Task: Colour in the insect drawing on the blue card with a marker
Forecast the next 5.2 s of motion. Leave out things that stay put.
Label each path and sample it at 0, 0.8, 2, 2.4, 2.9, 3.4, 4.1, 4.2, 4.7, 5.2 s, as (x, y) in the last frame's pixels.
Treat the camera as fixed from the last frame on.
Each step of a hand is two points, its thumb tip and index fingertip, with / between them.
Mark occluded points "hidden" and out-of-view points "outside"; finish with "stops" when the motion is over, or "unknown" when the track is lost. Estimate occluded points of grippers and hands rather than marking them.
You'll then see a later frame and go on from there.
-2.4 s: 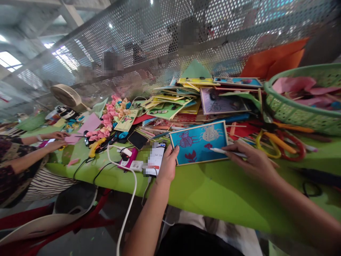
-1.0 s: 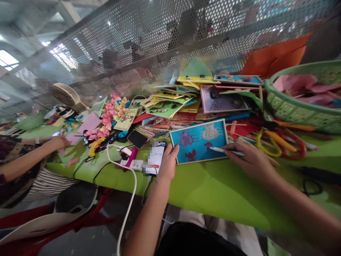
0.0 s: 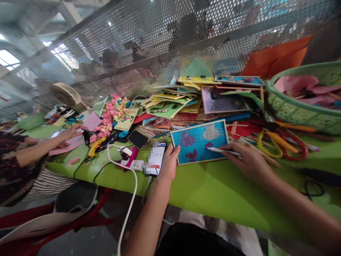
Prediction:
white marker: (224, 151) (225, 152) (224, 151) (226, 151) (227, 151) (225, 152) (228, 151) (232, 150) (228, 151) (226, 151)
right hand: (223, 151)/(220, 151) (224, 152)/(220, 152) (224, 151)/(220, 152) (225, 151)/(221, 151) (226, 151)/(222, 150) (224, 151)/(220, 152) (228, 151)/(224, 150) (230, 150)/(226, 149) (227, 151)/(223, 151) (225, 151)/(222, 151)

